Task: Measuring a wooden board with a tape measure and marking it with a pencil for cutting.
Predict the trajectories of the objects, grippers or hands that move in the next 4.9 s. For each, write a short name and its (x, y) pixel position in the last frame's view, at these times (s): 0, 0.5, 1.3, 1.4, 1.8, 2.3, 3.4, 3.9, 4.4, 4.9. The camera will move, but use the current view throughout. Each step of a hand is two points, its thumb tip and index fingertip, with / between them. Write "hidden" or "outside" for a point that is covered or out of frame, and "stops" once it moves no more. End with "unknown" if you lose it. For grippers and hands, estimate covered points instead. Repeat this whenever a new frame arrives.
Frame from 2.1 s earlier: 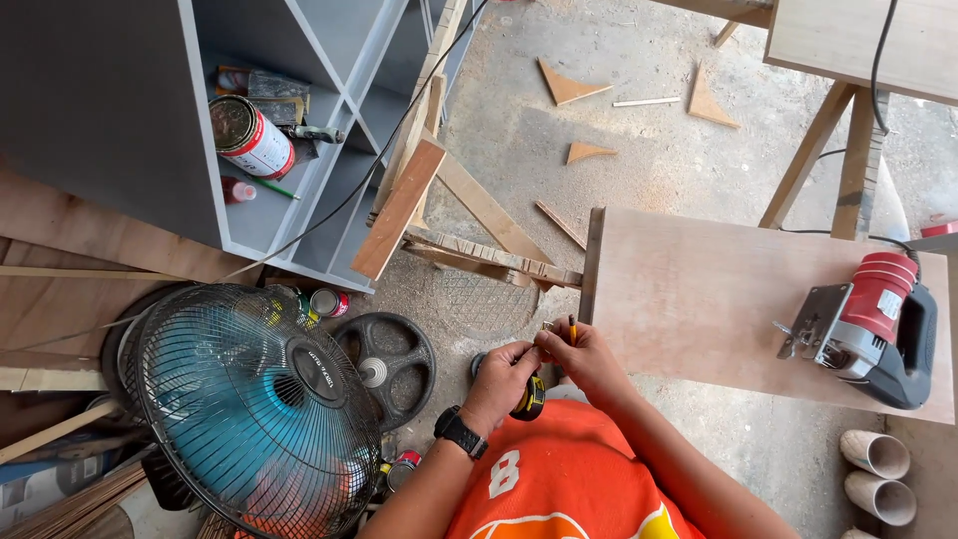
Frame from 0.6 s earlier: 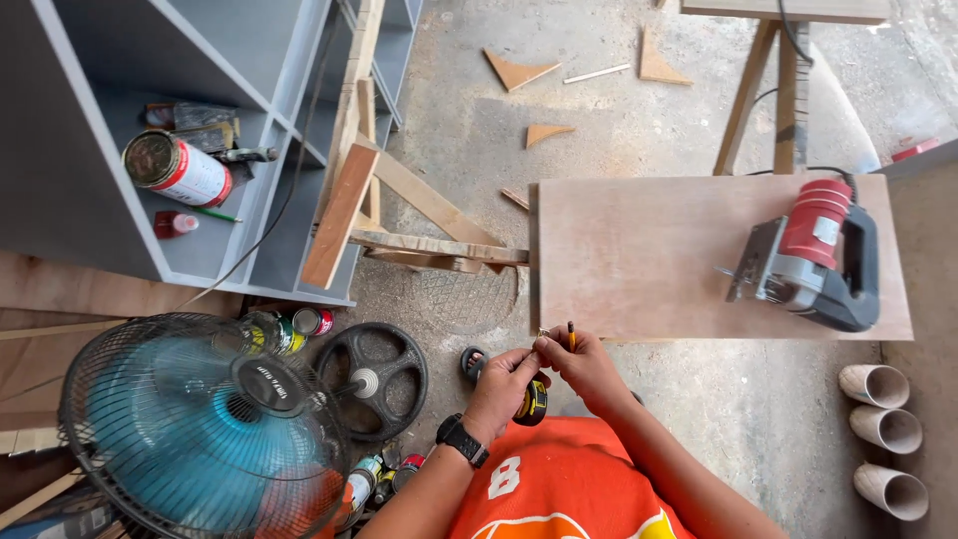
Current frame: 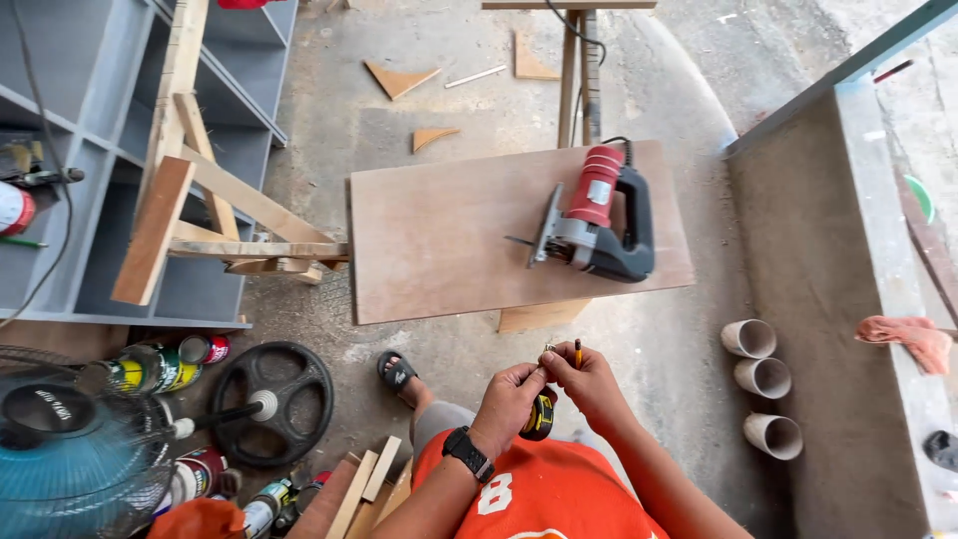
yellow and black tape measure: (539, 415) (582, 396) (440, 331) (446, 325) (480, 320) (748, 345) (837, 88) (732, 3) outside outside
yellow pencil: (578, 355) (628, 340) (478, 271) (484, 266) (532, 268) (808, 299) (884, 22) outside outside outside
left hand: (546, 366)/(551, 386) (594, 350)/(600, 365) (447, 283)/(458, 291) (452, 277)/(463, 285) (497, 270)/(504, 286) (771, 296)/(774, 314) (856, 37)/(859, 53) outside outside outside
right hand: (546, 357)/(552, 373) (594, 338)/(599, 357) (443, 276)/(440, 285) (451, 268)/(446, 278) (499, 261)/(498, 276) (770, 289)/(756, 296) (851, 31)/(843, 30) outside outside outside

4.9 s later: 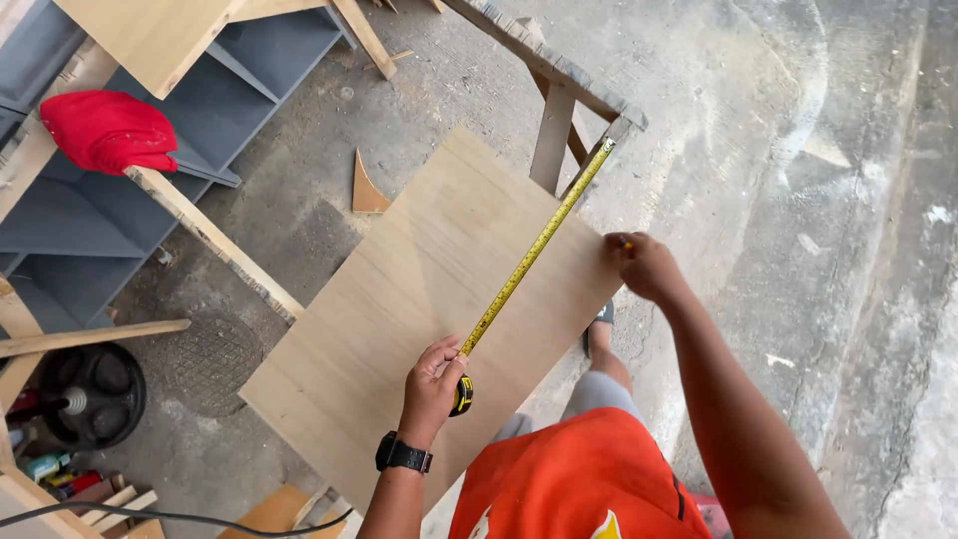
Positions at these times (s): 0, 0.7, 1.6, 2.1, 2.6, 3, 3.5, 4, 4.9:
yellow and black tape measure: (461, 395) (540, 344) (471, 447) (472, 452) outside outside stops
yellow pencil: (629, 247) (709, 199) (657, 233) (653, 240) (648, 244) (614, 283) (455, 467) (436, 469) (428, 474)
left hand: (464, 362)/(466, 367) (544, 311)/(550, 324) (487, 421)/(492, 424) (480, 431)/(486, 431) (410, 516)/(413, 527) (401, 523)/(375, 530) (391, 534)/(391, 537) stops
right hand: (620, 252)/(611, 240) (693, 186)/(674, 183) (628, 247)/(629, 246) (624, 261)/(629, 258) (632, 258)/(631, 257) (591, 272)/(575, 276) (428, 480)/(429, 475) (413, 489)/(408, 483) (418, 496)/(410, 500)

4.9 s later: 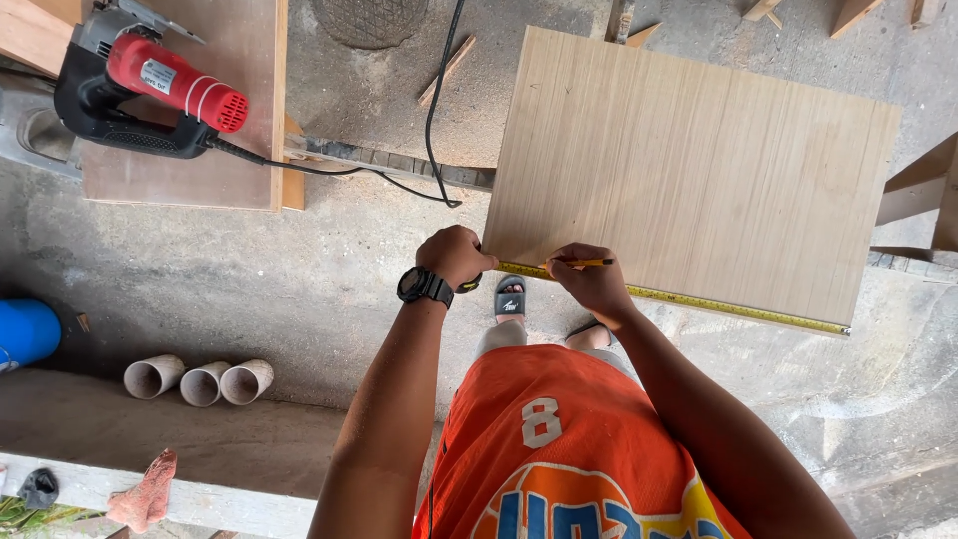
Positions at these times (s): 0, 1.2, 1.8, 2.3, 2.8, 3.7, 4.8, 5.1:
yellow pencil: (584, 264) (860, 337) (849, 355) (857, 356) (769, 329) (580, 273) (581, 269) (576, 266)
right hand: (552, 266)/(543, 260) (861, 329)/(862, 320) (839, 326)/(832, 325) (844, 326)/(839, 326) (854, 326)/(853, 327) (547, 274)/(538, 265) (551, 267)/(544, 259) (547, 266)/(539, 263)

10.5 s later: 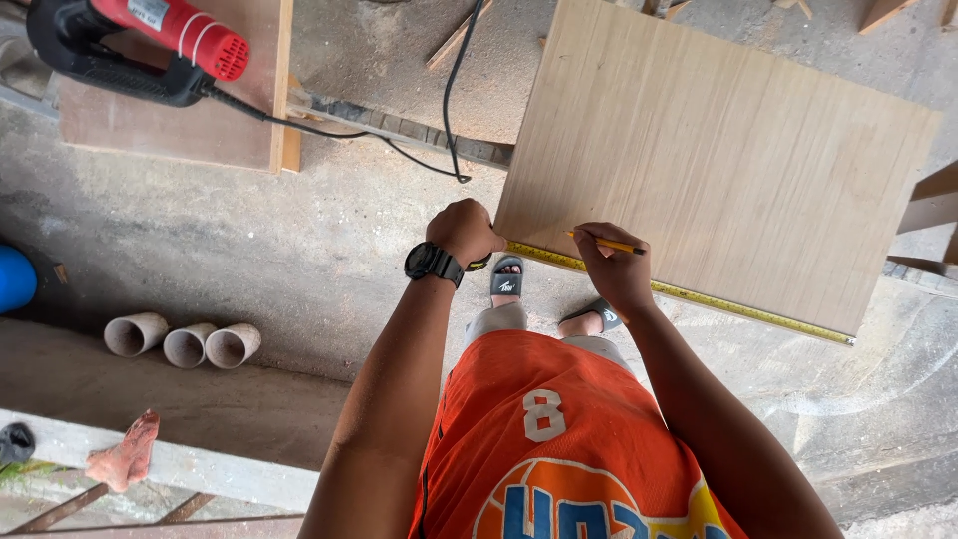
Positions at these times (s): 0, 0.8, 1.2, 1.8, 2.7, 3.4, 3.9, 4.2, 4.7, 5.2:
yellow and black tape measure: (479, 262) (511, 248) (651, 297) (640, 279) (295, 149) outside outside hidden hidden hidden
yellow pencil: (611, 244) (757, 327) (654, 289) (694, 273) (542, 235) (509, 140) (645, 244) (789, 430) outside outside
left hand: (502, 244)/(489, 241) (515, 237)/(517, 236) (660, 262)/(636, 253) (627, 214)/(618, 237) (362, 148)/(322, 125) outside (551, 229)/(550, 234) (681, 326)/(677, 322) (905, 395)/(893, 386) outside
right hand: (580, 235)/(573, 232) (731, 316)/(725, 311) (643, 276)/(650, 281) (668, 254)/(667, 239) (515, 236)/(503, 227) (483, 125)/(473, 112) (626, 221)/(621, 207) (776, 396)/(770, 385) outside outside

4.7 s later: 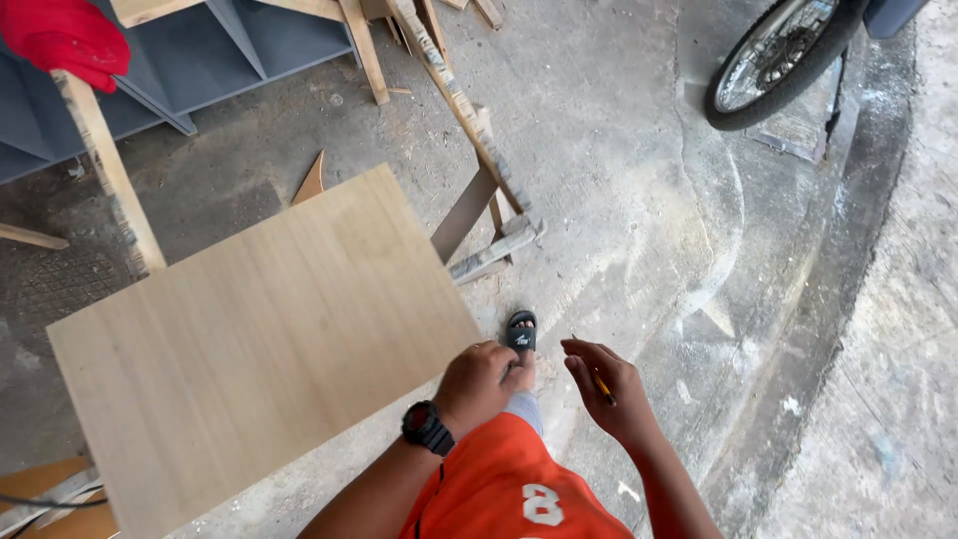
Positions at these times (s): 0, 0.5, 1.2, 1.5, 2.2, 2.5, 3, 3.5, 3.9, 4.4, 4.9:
yellow pencil: (600, 382) (737, 208) outside outside outside outside outside outside outside outside (608, 109)
long wooden T-square guide: hidden hidden outside outside outside outside outside outside outside (615, 118) (537, 265)
left hand: (518, 368)/(517, 363) (668, 214)/(655, 203) (612, 19)/(595, 35) outside outside outside outside outside outside (804, 115)/(796, 145) (690, 301)/(688, 330)
right hand: (570, 356)/(562, 343) (714, 189)/(698, 190) outside outside outside outside outside outside outside outside (597, 79)/(625, 126)

